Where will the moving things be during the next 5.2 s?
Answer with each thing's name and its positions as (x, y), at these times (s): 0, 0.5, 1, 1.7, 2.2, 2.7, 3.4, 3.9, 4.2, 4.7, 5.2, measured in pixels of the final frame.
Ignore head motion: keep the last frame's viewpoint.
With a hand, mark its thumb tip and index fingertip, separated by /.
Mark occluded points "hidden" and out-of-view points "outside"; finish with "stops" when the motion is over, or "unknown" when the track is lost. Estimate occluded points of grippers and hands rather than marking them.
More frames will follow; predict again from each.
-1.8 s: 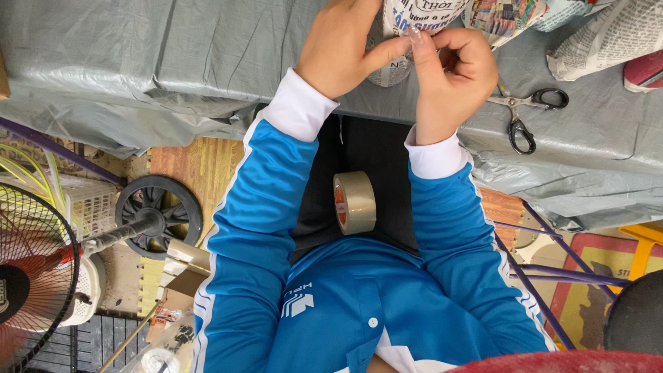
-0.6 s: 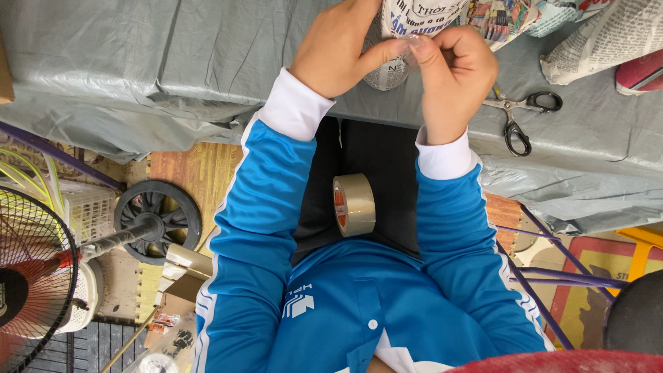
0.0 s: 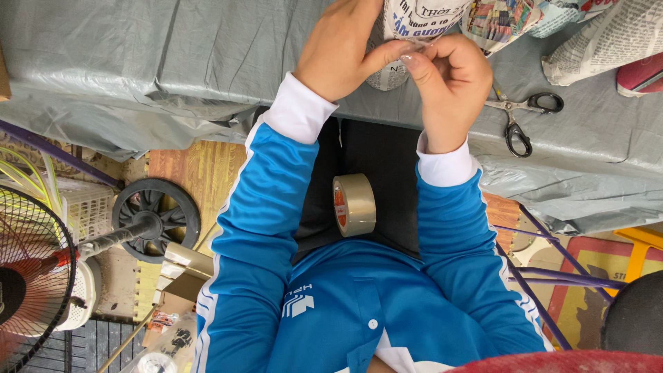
left hand: (405, 47)/outside (407, 48)/outside (411, 47)/outside (412, 79)/outside (418, 50)/(394, 4) (420, 61)/outside (409, 58)/outside (407, 57)/outside (410, 56)/outside (405, 56)/outside (404, 56)/outside
right hand: (411, 53)/(425, 62) (573, 89)/(586, 56) (490, 29)/(574, 20) (403, 105)/(474, 56) (412, 63)/outside (408, 73)/(519, 17) (421, 56)/(433, 61) (420, 52)/(431, 64) (422, 47)/(433, 62) (423, 45)/(432, 62) (410, 44)/(435, 56)

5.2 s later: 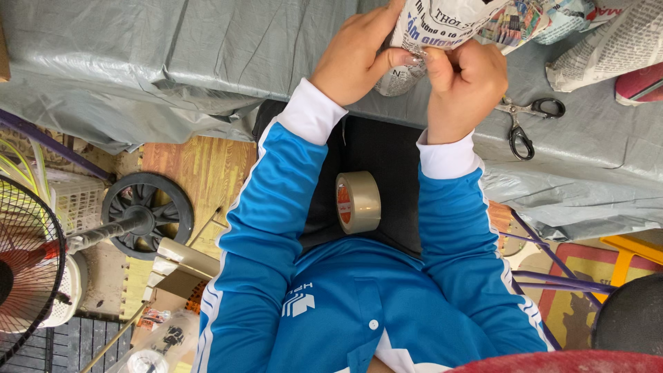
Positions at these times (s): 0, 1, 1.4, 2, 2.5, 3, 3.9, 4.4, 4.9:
newspaper-wrapped bottle: (425, 36) (420, 37) (439, 31) (436, 41) (436, 45) (442, 50) (448, 42) (436, 43) (445, 42)
left hand: (413, 56)/outside (403, 50)/outside (447, 79)/outside (438, 61)/outside (422, 58)/outside (425, 84)/(415, 17) (437, 67)/(442, 36) (416, 50)/(402, 3) (426, 60)/(431, 27)
right hand: (421, 43)/(443, 57) (429, 52)/(436, 44) (436, 86)/(444, 70) (424, 94)/(489, 27) (407, 61)/(456, 14) (489, 57)/outside (484, 32)/(472, 2) (510, 21)/outside (479, 50)/(490, 4)

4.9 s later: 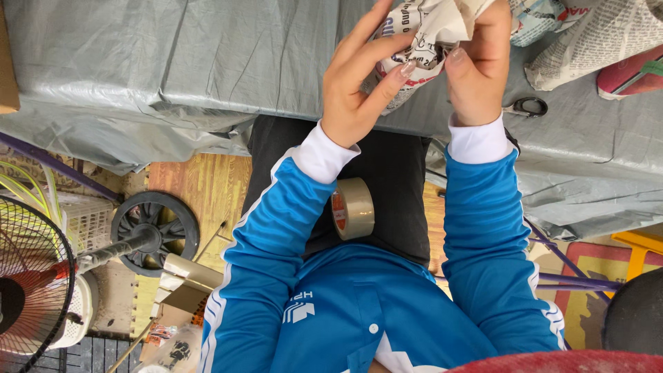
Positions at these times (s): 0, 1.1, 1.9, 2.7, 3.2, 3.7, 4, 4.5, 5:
newspaper-wrapped bottle: (421, 50) (393, 86) (409, 64) hidden hidden hidden hidden hidden hidden
roll of clear packing tape: (353, 208) (353, 208) (353, 208) (358, 204) (357, 195) (355, 198) (356, 207) stops
left hand: (404, 68)/(406, 37) (386, 28)/(417, 3) (427, 94)/(437, 32) unknown
right hand: (454, 56)/(461, 12) (387, 101)/(376, 82) (406, 100)/(401, 100) (369, 237)/(359, 181) (374, 213)/(384, 198) (378, 206)/(383, 204) (378, 207)/(384, 206) (382, 212)/(386, 205) (379, 213)/(380, 212)

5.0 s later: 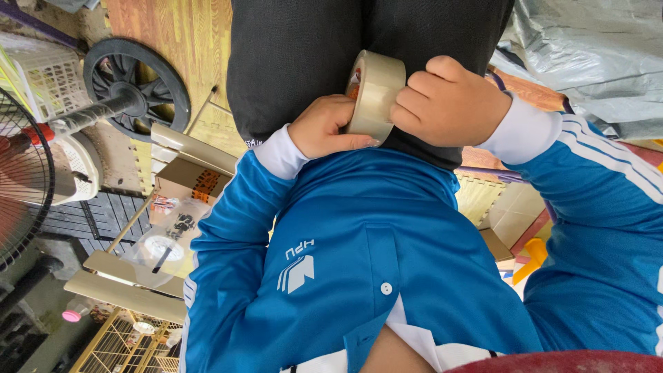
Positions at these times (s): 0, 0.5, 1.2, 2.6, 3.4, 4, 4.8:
roll of clear packing tape: (375, 96) (375, 100) (376, 98) (375, 110) (375, 104) stops
black-handled scissors: hidden hidden hidden hidden (533, 81) (441, 77) (444, 75)
left hand: (370, 144)/(371, 128) (369, 149)/(371, 131) (372, 149)/(371, 131) (396, 70)/(383, 67) (401, 66)/(393, 61) (397, 64)/(396, 55) (385, 50)/(389, 45)
right hand: (404, 105)/(406, 105) (447, 61)/(460, 47) (412, 104)/(408, 101) unknown

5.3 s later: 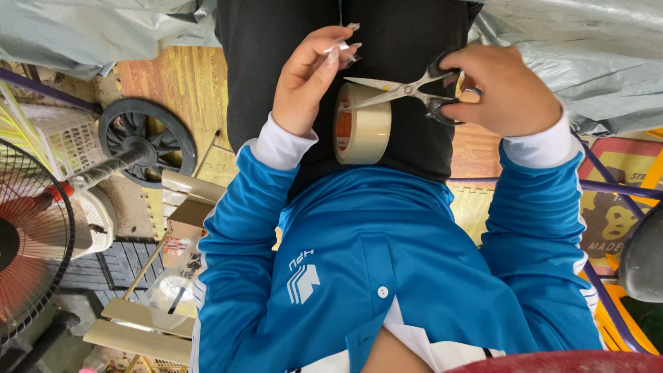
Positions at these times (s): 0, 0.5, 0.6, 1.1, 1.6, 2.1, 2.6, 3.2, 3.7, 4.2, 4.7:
black-handled scissors: (409, 90) outside outside outside stops
piece of clear tape: (338, 49) (345, 50) (356, 51) (395, 78) hidden hidden hidden hidden outside outside outside
left hand: (331, 59)/(342, 56) (338, 50)/(343, 31) (344, 50)/(353, 27) (379, 74)/(401, 35) (316, 45)/outside outside outside outside outside outside outside
right hand: (451, 109)/(450, 69) outside outside (416, 86)/(421, 74) (563, 30)/(638, 9) outside outside (462, 2)/outside outside outside outside

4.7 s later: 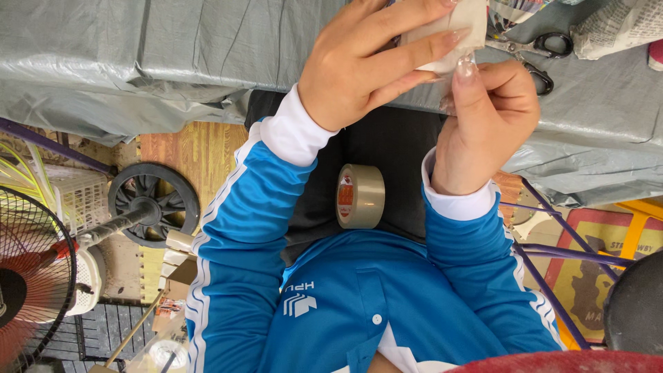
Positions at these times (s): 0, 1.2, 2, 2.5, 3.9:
piece of clear tape: (460, 70) (425, 68) hidden hidden hidden
left hand: (417, 77)/(447, 36) (401, 75)/(435, 25) (417, 104)/(442, 22) (426, 91)/(435, 26) (426, 70)/(430, 20)
right hand: (467, 69)/(466, 95) (426, 62)/(452, 84) (417, 59)/(452, 74) (411, 53)/(448, 30) (440, 112)/(481, 64)

